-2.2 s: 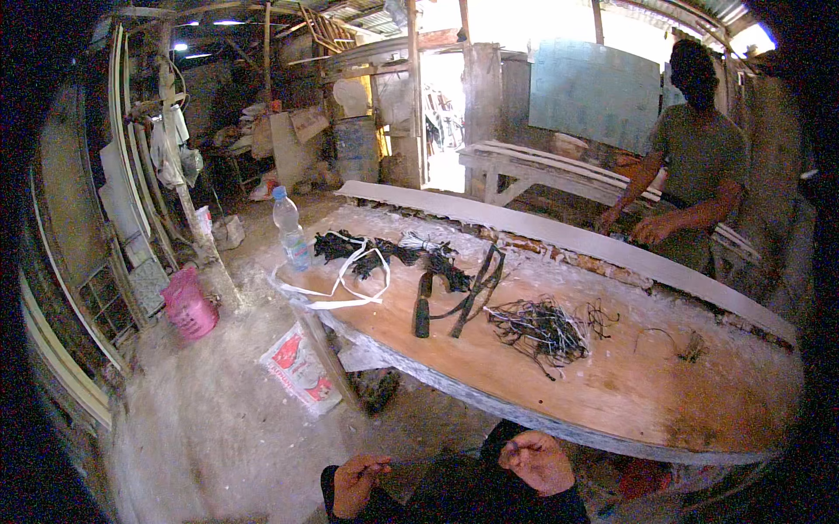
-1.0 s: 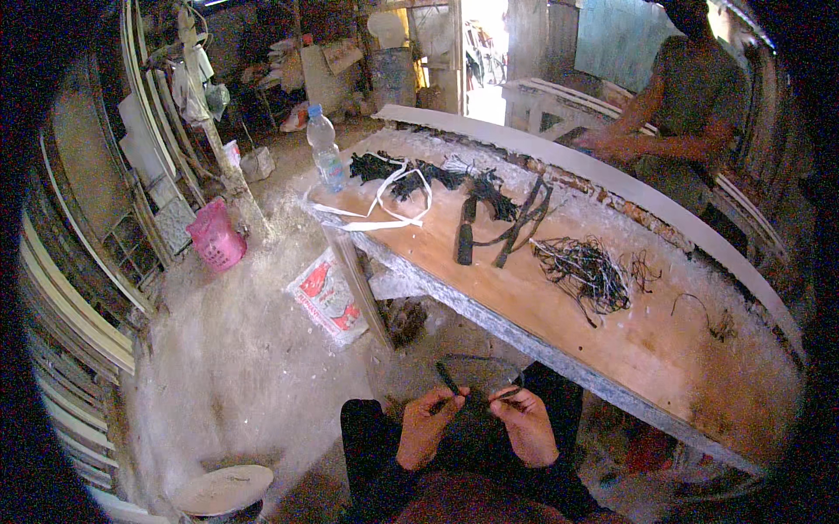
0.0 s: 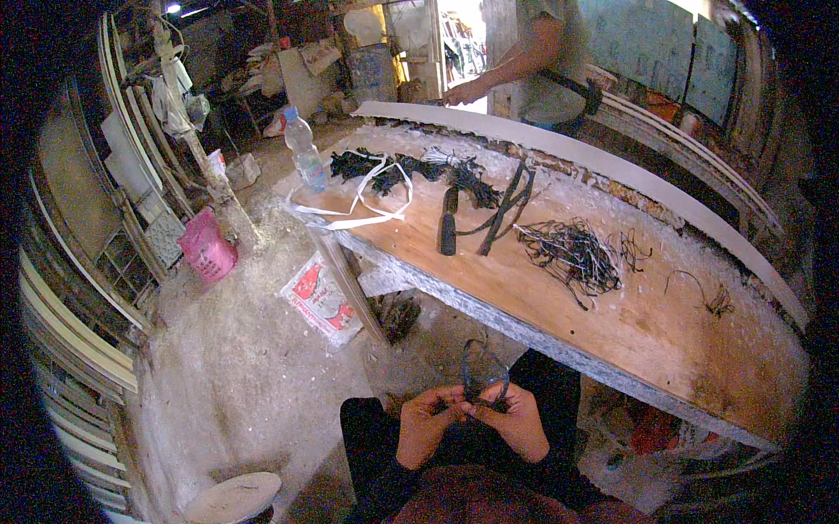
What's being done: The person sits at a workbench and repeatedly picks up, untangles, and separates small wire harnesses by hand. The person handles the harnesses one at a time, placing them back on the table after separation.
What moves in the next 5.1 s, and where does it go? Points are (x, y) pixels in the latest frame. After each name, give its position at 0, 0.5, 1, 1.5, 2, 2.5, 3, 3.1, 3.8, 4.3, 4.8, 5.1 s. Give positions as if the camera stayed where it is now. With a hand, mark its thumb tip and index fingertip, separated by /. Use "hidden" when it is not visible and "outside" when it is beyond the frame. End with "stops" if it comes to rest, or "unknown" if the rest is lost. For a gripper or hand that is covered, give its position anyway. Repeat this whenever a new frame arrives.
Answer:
black wire harness strip: (482, 375) (438, 365) (451, 388) (442, 394) (427, 403) (429, 422) (430, 410) (430, 409) (440, 383) (465, 393) (460, 406) (457, 405)
left hand: (465, 407)/(462, 394) (453, 397)/(453, 394) (456, 401)/(455, 396) (457, 405)/(460, 399) (457, 406)/(455, 400) (451, 411)/(447, 410) (456, 413)/(449, 414) (456, 413)/(449, 415) (454, 409)/(448, 406) (458, 416)/(449, 416) (453, 422)/(443, 400) (451, 418)/(437, 389)
right hand: (470, 408)/(481, 409) (470, 415)/(467, 405) (470, 412)/(473, 404) (476, 404)/(472, 396) (469, 409)/(469, 400) (463, 419)/(461, 420) (468, 420)/(460, 413) (467, 420)/(459, 412) (464, 419)/(466, 415) (464, 432)/(460, 430) (463, 430)/(459, 424) (461, 425)/(460, 417)

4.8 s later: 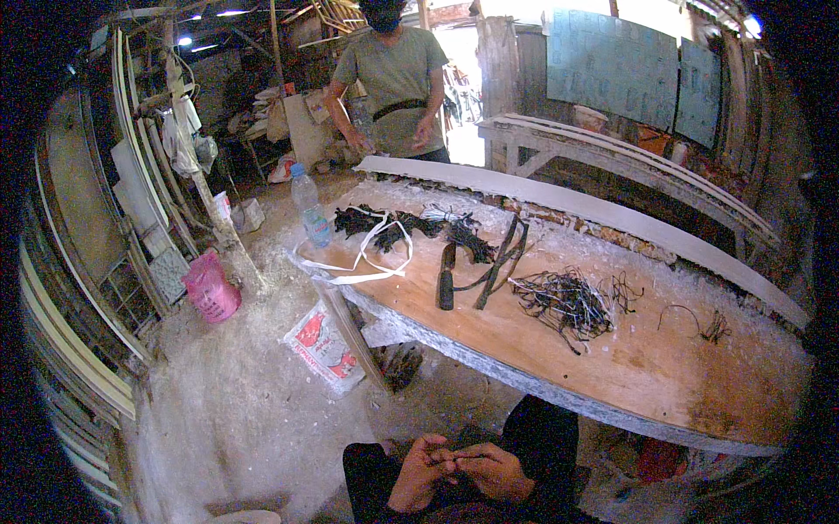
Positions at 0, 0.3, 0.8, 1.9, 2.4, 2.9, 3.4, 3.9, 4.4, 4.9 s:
left hand: (453, 462)/(443, 443) (450, 458)/(437, 432) (456, 457)/(450, 451) (454, 456)/(447, 449) (452, 463)/(433, 438) (455, 459)/(421, 437) (458, 458)/(444, 442) (456, 457)/(456, 451) stops
right hand: (462, 469)/(458, 464) (460, 465)/(459, 458) (460, 456)/(461, 452) (457, 456)/(458, 446) (458, 462)/(456, 450) (460, 458)/(464, 451) (463, 459)/(460, 456) (469, 453)/(461, 449) (468, 456)/(463, 452) (464, 461)/(461, 453)

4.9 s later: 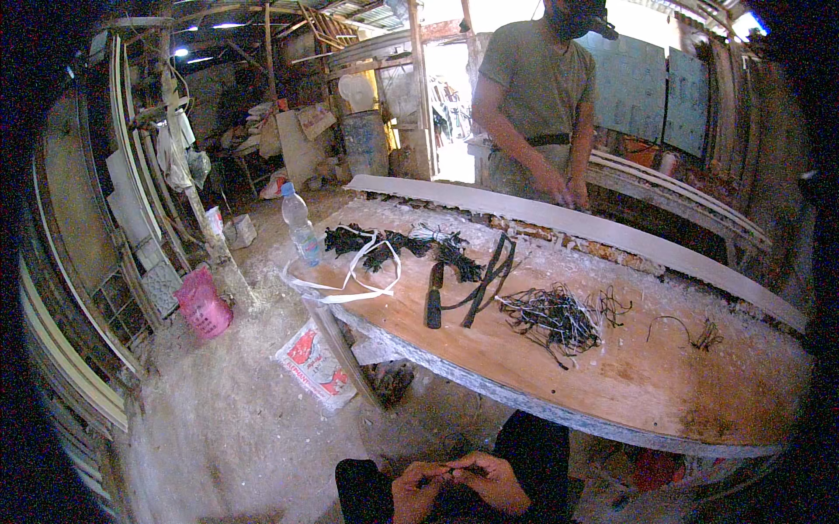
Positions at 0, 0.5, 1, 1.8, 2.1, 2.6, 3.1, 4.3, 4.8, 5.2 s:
black wire harness strip: (448, 469) (442, 474) (434, 485) (444, 486) (443, 493) (446, 505) (438, 510) (433, 484) (456, 475) (454, 470)
left hand: (451, 476)/(450, 468) (439, 475)/(441, 473) (425, 478)/(427, 478) (438, 486)/(442, 481) (442, 495)/(442, 491) outside outside (415, 465)/(413, 461) (453, 497)/(444, 499) (433, 486)/(418, 492)
right hand: (454, 476)/(451, 467) (447, 483)/(448, 473) (449, 486)/(446, 487) (447, 493)/(445, 488) (446, 501)/(446, 493) outside/(463, 522) outside (471, 501)/(459, 503) (479, 460)/(471, 445) (487, 454)/(483, 443)

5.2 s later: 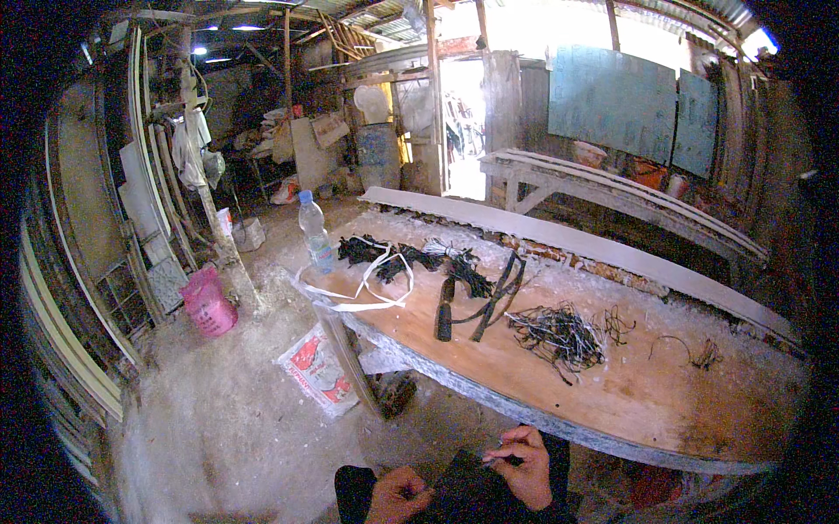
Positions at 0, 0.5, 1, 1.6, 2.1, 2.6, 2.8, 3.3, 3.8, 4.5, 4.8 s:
black wire harness strip: (459, 477) (405, 489) (473, 476) (412, 490) (431, 487) (484, 478) (442, 474) (418, 489) (485, 477) (406, 490) (427, 489)
left hand: (437, 492)/(422, 498) (381, 468)/(377, 472) (460, 517)/(458, 513) (390, 466)/(390, 467) (418, 475)/(416, 476) (468, 510)/(460, 508) (413, 470)/(409, 473) (402, 467)/(402, 468) (471, 517)/(458, 516) (394, 468)/(392, 472) (414, 476)/(413, 477)
right hand: (490, 463)/(488, 452) outside/(430, 523) (475, 462)/(488, 459) (449, 510)/(449, 505) (449, 512)/(451, 506) (497, 451)/(499, 441) (469, 489)/(468, 481) (438, 523)/(436, 515) (492, 450)/(500, 441) outside (444, 518)/(448, 511)

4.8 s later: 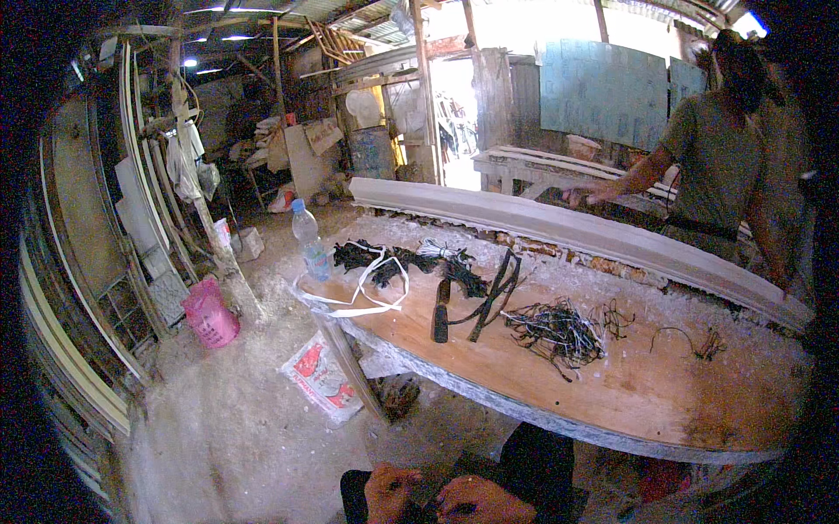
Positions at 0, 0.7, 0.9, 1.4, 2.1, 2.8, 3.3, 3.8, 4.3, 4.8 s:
black wire harness strip: (429, 491) (482, 473) (472, 480) (401, 490) (476, 484) (432, 481) (413, 485) (478, 424) (536, 390) (521, 388)
left hand: (415, 479)/(415, 480) outside (459, 511)/(455, 511) (387, 474)/(383, 477) (471, 514)/(469, 517) (403, 484)/(403, 482) (381, 461)/(387, 462) (453, 387)/(452, 391) (501, 369)/(513, 357) (506, 366)/(522, 383)
right hand: (446, 520)/(450, 513) (489, 453)/(490, 442) (484, 462)/(488, 452) outside (476, 467)/(480, 461) (459, 481)/(459, 477) (430, 502)/(432, 497) (495, 448)/(493, 452) (552, 424)/(551, 426) (563, 422)/(562, 417)

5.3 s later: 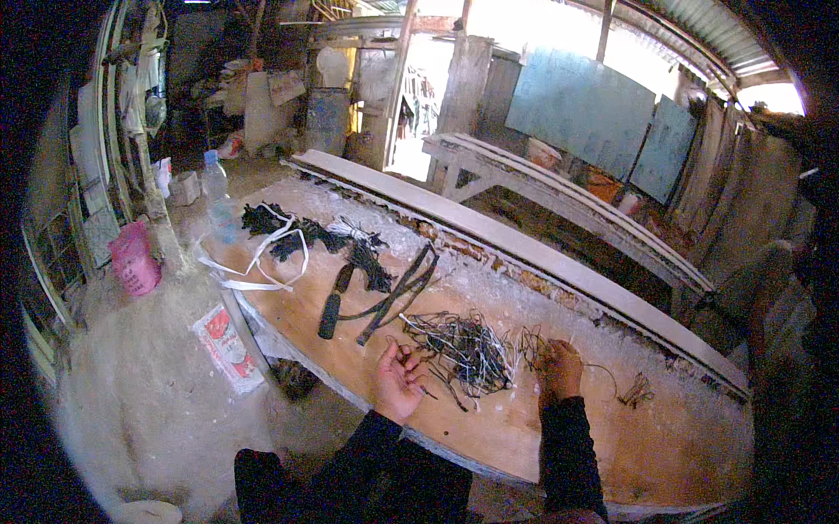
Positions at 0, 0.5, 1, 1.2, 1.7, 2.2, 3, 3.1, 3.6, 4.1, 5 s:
black wire harness strip: (409, 365) (412, 369) (428, 374) (419, 372) (411, 370) (424, 375) (427, 377) (421, 375) (403, 372) (405, 372) (440, 388)
left hand: (394, 342)/(409, 348) (419, 354)/(427, 350) (422, 353)/(436, 366) (411, 351)/(424, 367) (402, 349)/(415, 366) (424, 355)/(440, 357) (423, 354)/(431, 371) (412, 352)/(422, 370) (393, 349)/(406, 369) (399, 349)/(408, 369) (452, 377)/(463, 375)
right hand: (547, 350)/(551, 350) (560, 344)/(563, 341) (450, 405)/(450, 398) (445, 410)/(444, 404) (535, 363)/(540, 360) (526, 360)/(529, 356) (451, 407)/(447, 400) (447, 409)/(444, 403) (541, 354)/(544, 346) (527, 367)/(532, 363) (454, 405)/(455, 404)

